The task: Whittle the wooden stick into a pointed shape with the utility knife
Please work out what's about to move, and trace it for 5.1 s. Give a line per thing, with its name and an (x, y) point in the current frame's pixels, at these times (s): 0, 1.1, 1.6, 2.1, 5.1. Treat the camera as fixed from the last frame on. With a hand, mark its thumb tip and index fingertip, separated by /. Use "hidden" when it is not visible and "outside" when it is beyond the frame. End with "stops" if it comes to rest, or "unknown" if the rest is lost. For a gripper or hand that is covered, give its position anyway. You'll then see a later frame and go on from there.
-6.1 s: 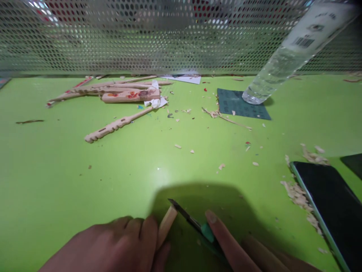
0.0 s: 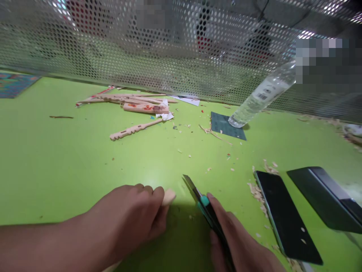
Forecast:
tapered pale wooden stick: (168, 198) (164, 198) (166, 206) (166, 201) hidden
left hand: (163, 201)/(154, 215) (152, 209)/(156, 209) (138, 213)/(151, 211) (136, 209)/(147, 209) unknown

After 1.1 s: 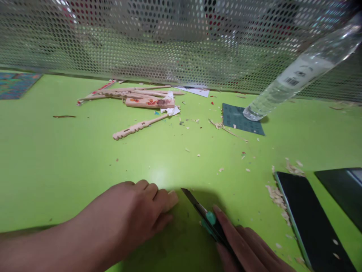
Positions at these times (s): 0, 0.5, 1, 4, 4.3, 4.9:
tapered pale wooden stick: (171, 200) (174, 208) (174, 203) hidden (164, 210) (162, 205)
green and black utility knife: hidden hidden (195, 220) hidden (191, 230) (185, 216)
left hand: (160, 212)/(164, 211) (145, 216)/(159, 212) (143, 211)/(155, 210) unknown

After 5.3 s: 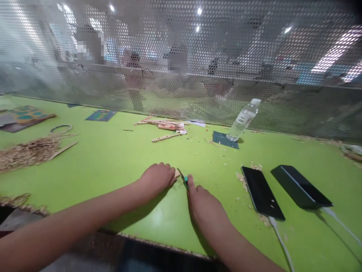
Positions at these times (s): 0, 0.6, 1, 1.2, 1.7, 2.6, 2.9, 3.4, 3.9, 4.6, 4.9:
green and black utility knife: (186, 181) (202, 192) (197, 192) (189, 191) (185, 187) (187, 189) (185, 189) (183, 183) (184, 189) (182, 183) (181, 183)
left hand: (173, 182)/(172, 174) (172, 177)/(169, 177) (176, 174)/(171, 177) (175, 175)/(171, 178) (175, 175)/(170, 179) (175, 175)/(168, 179) (174, 175)/(169, 179) (174, 175)/(168, 179) (174, 176)/(169, 179) (176, 181)/(176, 172) (176, 181)/(176, 171)
right hand: (200, 198)/(189, 179) (202, 197)/(202, 184) (199, 197)/(197, 183) (193, 200)/(190, 185) (194, 202)/(185, 184) (198, 209)/(189, 183) (196, 208)/(187, 184) (190, 195)/(183, 180) (195, 208)/(186, 184) (197, 206)/(186, 181) (184, 202)/(182, 186)

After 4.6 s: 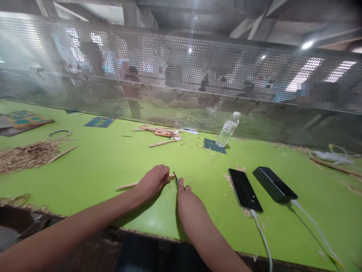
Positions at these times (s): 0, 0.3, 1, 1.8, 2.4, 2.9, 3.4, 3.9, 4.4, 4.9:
tapered pale wooden stick: (171, 178) (171, 178) (167, 175) (165, 171) (163, 176) (160, 179) (160, 180) (159, 182) (165, 177) (165, 177)
green and black utility knife: (177, 183) (176, 182) (199, 189) (198, 189) (196, 188) (195, 188) (195, 188) (195, 188) (195, 189) (176, 190)
left hand: (172, 181)/(171, 173) (172, 181)/(171, 173) (168, 174)/(165, 174) (163, 167)/(169, 173) (163, 165)/(164, 174) (163, 164)/(159, 178) (163, 165)/(159, 180) (164, 167)/(156, 180) (169, 177)/(164, 179) (165, 178)/(165, 181)
right hand: (190, 202)/(180, 181) (179, 199)/(177, 186) (194, 188)/(199, 178) (192, 188)/(197, 180) stops

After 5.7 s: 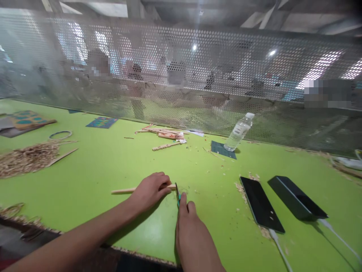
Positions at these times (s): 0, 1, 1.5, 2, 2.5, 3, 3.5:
green and black utility knife: (179, 199) (180, 198) (179, 198) (178, 191) (178, 199) (178, 191) (184, 202)
left hand: (172, 188)/(170, 190) (170, 184)/(168, 187) (170, 186)/(168, 189) (171, 186)/(168, 190) (172, 187)/(170, 178) stops
right hand: (193, 224)/(182, 195) (194, 224)/(185, 194) (191, 223)/(183, 194) (187, 214)/(180, 190) (192, 224)/(183, 196) (185, 213)/(179, 191) (190, 216)/(188, 196)

